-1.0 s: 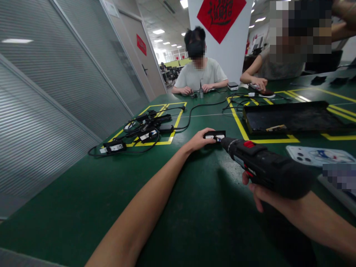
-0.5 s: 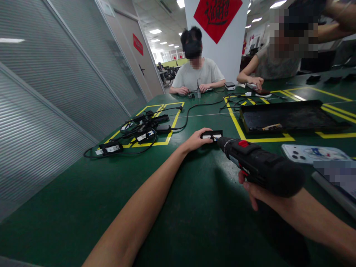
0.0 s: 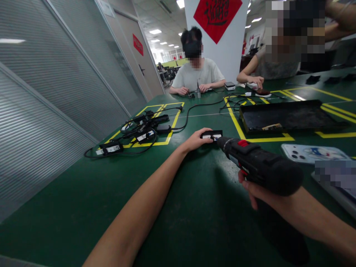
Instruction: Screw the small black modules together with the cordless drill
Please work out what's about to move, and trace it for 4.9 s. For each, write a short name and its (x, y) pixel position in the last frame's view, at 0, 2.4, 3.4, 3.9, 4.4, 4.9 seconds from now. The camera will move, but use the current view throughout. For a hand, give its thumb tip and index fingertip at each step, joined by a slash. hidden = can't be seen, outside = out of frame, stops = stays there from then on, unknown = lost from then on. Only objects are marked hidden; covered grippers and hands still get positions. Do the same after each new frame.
right hand: (244, 183)/(240, 184) (245, 181)/(240, 178) (244, 181)/(239, 177) (244, 179)/(240, 177) (245, 180)/(241, 181) unknown

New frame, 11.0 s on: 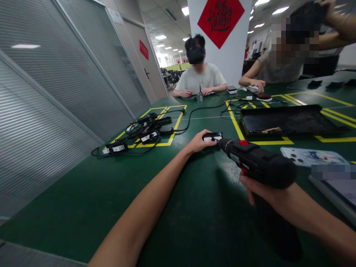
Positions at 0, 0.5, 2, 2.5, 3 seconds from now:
black and red cordless drill: (258, 163) (258, 164) (254, 170) (251, 172) (254, 171)
right hand: (241, 175)/(251, 200) (242, 176)/(249, 197) (233, 182)/(232, 180) (231, 180)/(233, 181) (232, 178)/(234, 160)

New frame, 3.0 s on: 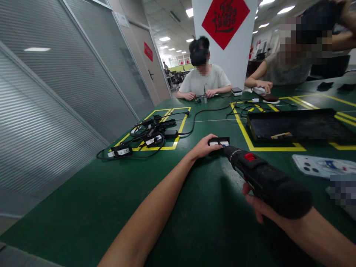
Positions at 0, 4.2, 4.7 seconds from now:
black and red cordless drill: (268, 183) (282, 177) (282, 177)
right hand: (244, 190)/(244, 169) (256, 187)/(257, 188) (255, 187)/(257, 184)

